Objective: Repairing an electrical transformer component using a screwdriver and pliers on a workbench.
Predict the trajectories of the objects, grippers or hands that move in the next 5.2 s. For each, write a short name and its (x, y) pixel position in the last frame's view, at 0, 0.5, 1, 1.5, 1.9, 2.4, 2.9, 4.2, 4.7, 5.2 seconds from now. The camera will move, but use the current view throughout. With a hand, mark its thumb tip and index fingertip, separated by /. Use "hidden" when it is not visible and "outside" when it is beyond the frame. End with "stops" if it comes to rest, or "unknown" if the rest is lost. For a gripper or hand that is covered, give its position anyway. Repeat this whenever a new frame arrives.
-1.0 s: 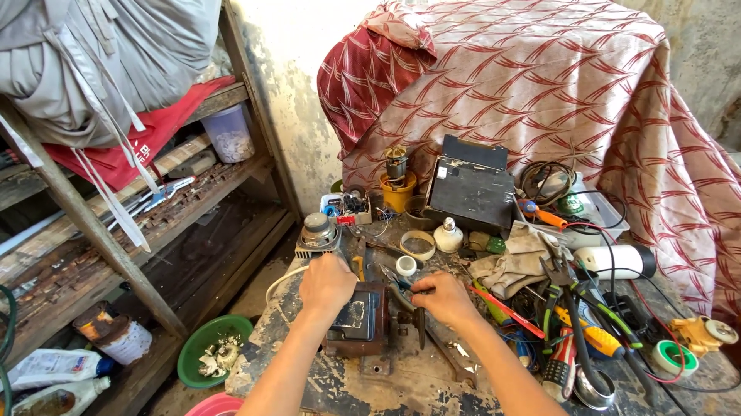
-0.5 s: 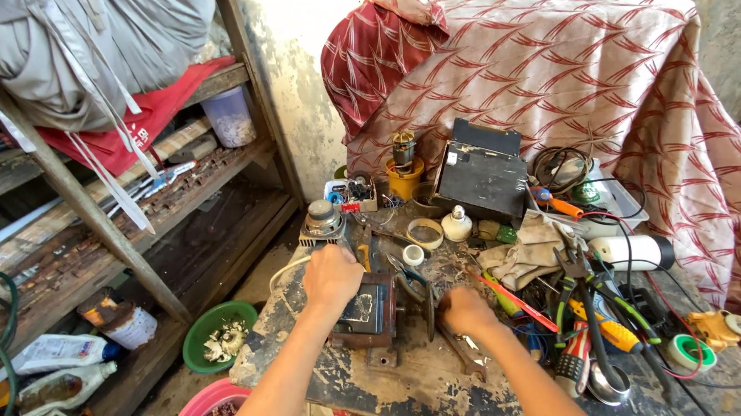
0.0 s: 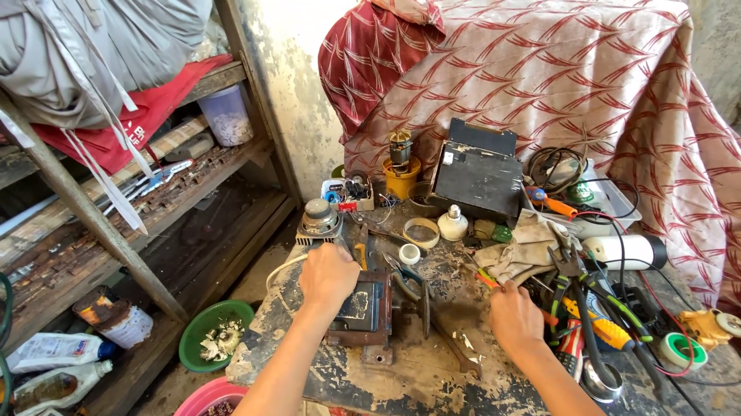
yellow-green screwdriver with blue cap: (491, 284) (495, 289) (517, 237) (434, 246) (423, 242) (412, 244) (408, 237) (397, 236) stops
right hand: (501, 315)/(499, 304) (502, 306)/(513, 309) (543, 214)/(536, 224) (443, 228)/(446, 225) (420, 226)/(435, 209) (417, 218)/(416, 199) (413, 210)/(407, 182) (400, 207)/(397, 192) stops

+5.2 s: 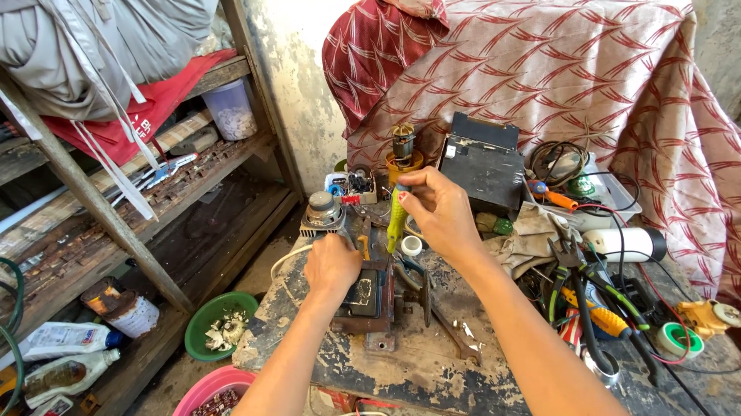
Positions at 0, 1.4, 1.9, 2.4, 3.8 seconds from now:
left hand: (347, 254)/(351, 262) (347, 255)/(351, 262) (348, 254)/(351, 262) (349, 255)/(352, 263) (331, 330)/(338, 307)

